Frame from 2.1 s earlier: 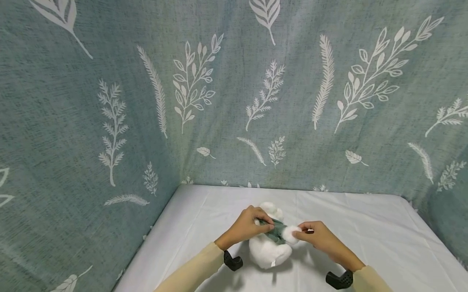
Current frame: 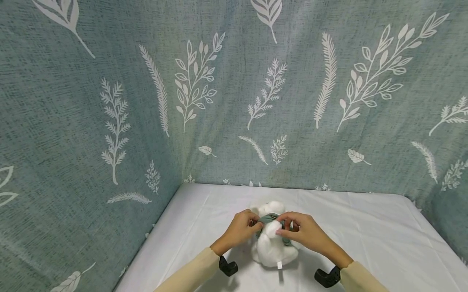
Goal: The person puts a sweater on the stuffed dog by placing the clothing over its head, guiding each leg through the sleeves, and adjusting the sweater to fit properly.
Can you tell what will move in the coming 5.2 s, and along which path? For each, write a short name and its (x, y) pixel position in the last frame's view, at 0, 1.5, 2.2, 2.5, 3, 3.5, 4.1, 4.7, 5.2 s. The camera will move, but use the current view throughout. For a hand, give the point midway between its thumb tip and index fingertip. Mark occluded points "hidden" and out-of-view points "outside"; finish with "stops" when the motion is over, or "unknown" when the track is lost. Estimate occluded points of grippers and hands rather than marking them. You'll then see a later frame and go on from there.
left hand: (256, 224) (263, 223) (256, 213) (251, 218) (257, 220) (259, 222) (257, 223) (259, 220) (262, 225)

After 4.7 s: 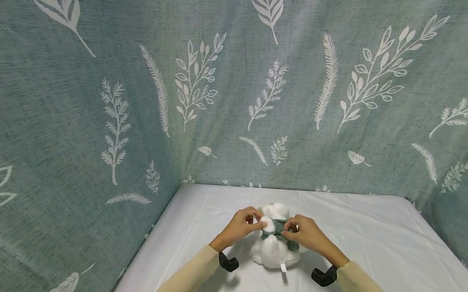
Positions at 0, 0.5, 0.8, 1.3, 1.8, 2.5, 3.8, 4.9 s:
white stuffed dog: (275, 238) (274, 238) (273, 237) (270, 236) (268, 236) (269, 236) (264, 232) (264, 231)
green dog sweater: (277, 228) (278, 227) (275, 228) (273, 229) (272, 228) (271, 230) (264, 224) (264, 223)
left hand: (259, 221) (263, 226) (260, 220) (254, 216) (258, 224) (262, 219) (244, 218) (247, 221)
right hand: (276, 232) (270, 226) (271, 229) (269, 228) (269, 229) (269, 229) (264, 221) (271, 223)

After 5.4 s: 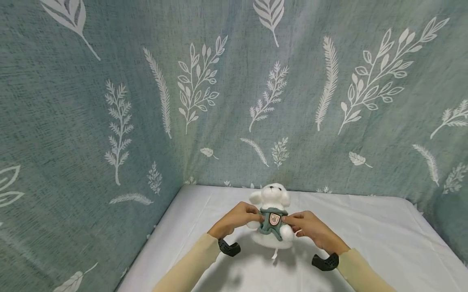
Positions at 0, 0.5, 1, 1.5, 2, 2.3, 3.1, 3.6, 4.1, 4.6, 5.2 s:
white stuffed dog: (272, 217) (276, 213) (278, 221) (277, 226) (276, 226) (277, 227) (282, 229) (280, 232) stops
green dog sweater: (272, 222) (277, 227) (279, 240) (279, 244) (279, 243) (280, 243) (285, 243) (285, 245) (285, 244) (284, 242) (280, 238)
left hand: (257, 219) (262, 222) (263, 230) (263, 231) (250, 219) (254, 196) (283, 217) (281, 220) (280, 215) (278, 214) (274, 216)
right hand: (275, 219) (279, 222) (281, 229) (280, 234) (283, 234) (287, 233) (290, 235) (291, 236) (291, 235) (293, 234) (294, 230)

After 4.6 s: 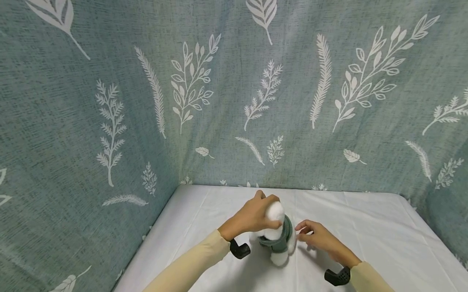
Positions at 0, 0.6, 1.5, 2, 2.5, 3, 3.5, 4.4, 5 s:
right hand: (289, 232) (290, 228) (294, 233) (281, 222) (287, 226) (288, 239) (296, 250) (292, 235) (290, 252)

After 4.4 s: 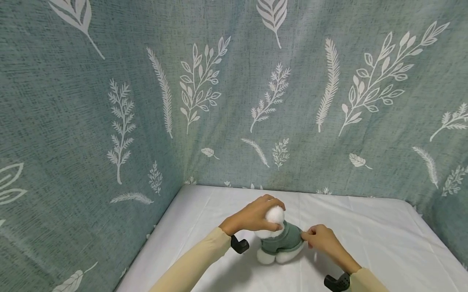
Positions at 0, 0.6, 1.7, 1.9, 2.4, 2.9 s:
white stuffed dog: (278, 234) (277, 234) (275, 231) (276, 232) (283, 225) (288, 223)
left hand: (276, 218) (277, 215) (262, 223) (262, 222) (267, 224) (274, 226)
right hand: (297, 238) (295, 254) (269, 249) (270, 248) (284, 236) (292, 230)

